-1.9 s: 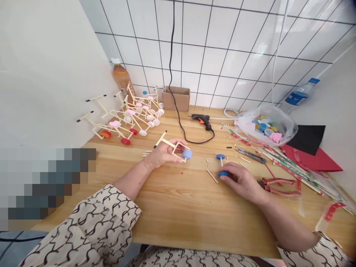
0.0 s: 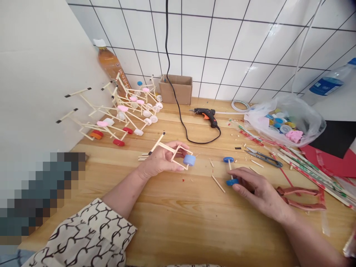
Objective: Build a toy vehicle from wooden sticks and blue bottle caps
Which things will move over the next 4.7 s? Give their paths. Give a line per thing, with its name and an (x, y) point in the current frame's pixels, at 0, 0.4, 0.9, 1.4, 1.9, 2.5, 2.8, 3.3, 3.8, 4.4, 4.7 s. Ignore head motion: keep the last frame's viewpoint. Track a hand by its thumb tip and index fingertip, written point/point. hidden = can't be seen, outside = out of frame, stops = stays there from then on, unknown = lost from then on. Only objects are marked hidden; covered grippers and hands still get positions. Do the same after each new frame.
wooden stick fork frame with handlebar and light blue wheel: (176, 152) (176, 152) (176, 152) (178, 154) (177, 153) (176, 152) (173, 149) (169, 147) stops
stick axle with two dark blue bottle cap wheels: (230, 170) (230, 168) (232, 165) (235, 160) (230, 164) stops
left hand: (184, 171)/(188, 150) (184, 172)/(188, 150) (185, 172)/(189, 150) (185, 172)/(190, 151) (185, 173)/(189, 151) (185, 173)/(189, 151) (182, 169)/(186, 147) (178, 166)/(182, 143) stops
right hand: (234, 184)/(227, 175) (233, 184)/(226, 179) (234, 181)/(228, 177) (237, 177)/(232, 170) (240, 176)/(237, 166) (226, 189)/(221, 184) (213, 177)/(206, 164) (203, 159)/(199, 162) (202, 168)/(199, 171) (200, 175)/(198, 179) (194, 180)/(192, 187)

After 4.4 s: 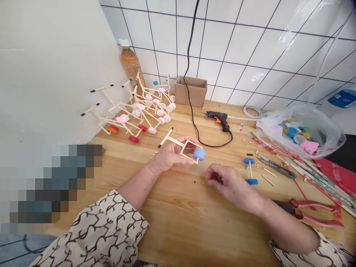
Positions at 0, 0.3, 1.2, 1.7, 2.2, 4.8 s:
left hand: (194, 165)/(197, 144) (194, 166)/(198, 144) (194, 166)/(197, 144) (194, 166)/(198, 145) (195, 167)/(199, 146) (197, 173)/(202, 151)
right hand: (213, 178)/(211, 182) (206, 183)/(204, 189) (225, 151)/(226, 158) (249, 165)/(259, 180) (226, 166)/(225, 172) unknown

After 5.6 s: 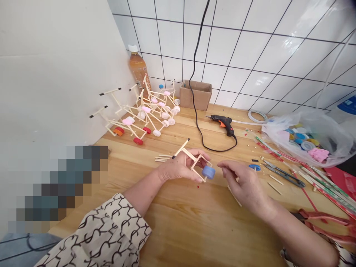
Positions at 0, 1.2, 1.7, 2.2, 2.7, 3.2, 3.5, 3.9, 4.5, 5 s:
wooden stick fork frame with handlebar and light blue wheel: (197, 161) (201, 171) (200, 171) (201, 171) (203, 171) (207, 165) (212, 158) (215, 155) stops
left hand: (203, 185)/(209, 161) (203, 199)/(217, 171) (202, 203)/(214, 174) (201, 202)/(214, 175) (203, 200)/(218, 171) (206, 184)/(211, 166) (208, 168)/(210, 164) (209, 169)/(209, 166) (208, 168)/(207, 165) (208, 165)/(207, 165)
right hand: (224, 168)/(217, 169) (212, 174)/(212, 176) (212, 175)/(212, 180) (211, 176)/(207, 179) (213, 177)/(211, 180) (216, 175)/(214, 178) (220, 171)/(220, 174) (221, 166)/(221, 169) (219, 169)/(218, 172) (219, 170)/(219, 174)

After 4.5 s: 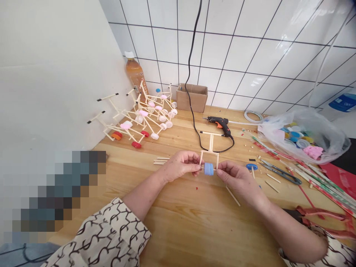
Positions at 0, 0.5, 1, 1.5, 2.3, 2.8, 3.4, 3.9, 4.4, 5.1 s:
wooden stick fork frame with handlebar and light blue wheel: (210, 154) (212, 154) (211, 155) (212, 155) (210, 155) (210, 155) (209, 159) (208, 164) (208, 166) (207, 167)
left hand: (206, 169)/(204, 166) (205, 166)/(205, 166) (207, 165)/(202, 168) (206, 166)/(201, 167) (205, 165)/(202, 166) (205, 166)/(201, 167) (204, 168)/(204, 165) (202, 173)/(203, 164) (199, 174)/(203, 165) (199, 175)/(202, 164)
right hand: (216, 170)/(215, 172) (216, 171)/(217, 174) (215, 171)/(217, 175) (214, 170)/(216, 175) (216, 172)/(214, 172) (218, 167)/(215, 173) (214, 170)/(218, 180) (213, 174)/(220, 185) stops

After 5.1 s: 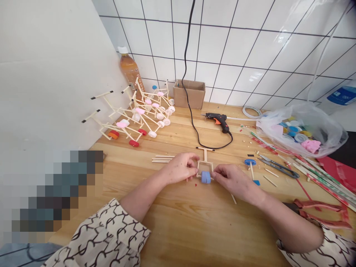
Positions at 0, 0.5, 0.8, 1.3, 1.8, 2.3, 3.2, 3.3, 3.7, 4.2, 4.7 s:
left hand: (198, 172)/(201, 161) (199, 171)/(201, 161) (199, 172)/(201, 161) (197, 162)/(198, 160) (197, 154)/(194, 161) (199, 159)/(195, 162) (200, 165)/(199, 162) (200, 166)/(200, 163) (204, 166)/(201, 164) (207, 169)/(203, 165) (211, 175)/(208, 167)
right hand: (212, 173)/(217, 183) (215, 172)/(218, 181) (216, 173)/(219, 182) (223, 167)/(226, 176) (245, 165)/(249, 175) (230, 174)/(228, 181) (216, 172)/(216, 182) (215, 173)/(215, 181) (214, 170)/(213, 176) (211, 174)/(214, 180) (214, 176)/(211, 180)

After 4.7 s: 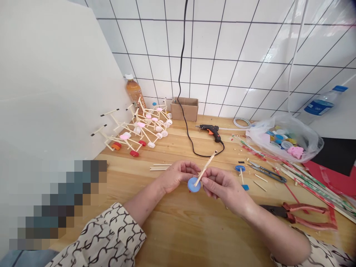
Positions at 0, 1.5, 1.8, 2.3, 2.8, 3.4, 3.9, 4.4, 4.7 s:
left hand: (200, 178)/(199, 172) (200, 174)/(195, 175) (200, 174)/(196, 173) (195, 175)/(194, 177) (194, 176)/(193, 177) (192, 185)/(193, 178) (194, 185)/(193, 180) stops
right hand: (201, 178)/(201, 183) (205, 174)/(207, 178) (206, 174)/(207, 179) (205, 174)/(205, 179) (205, 175)/(203, 178) (208, 189)/(206, 190) (206, 189)/(205, 187) stops

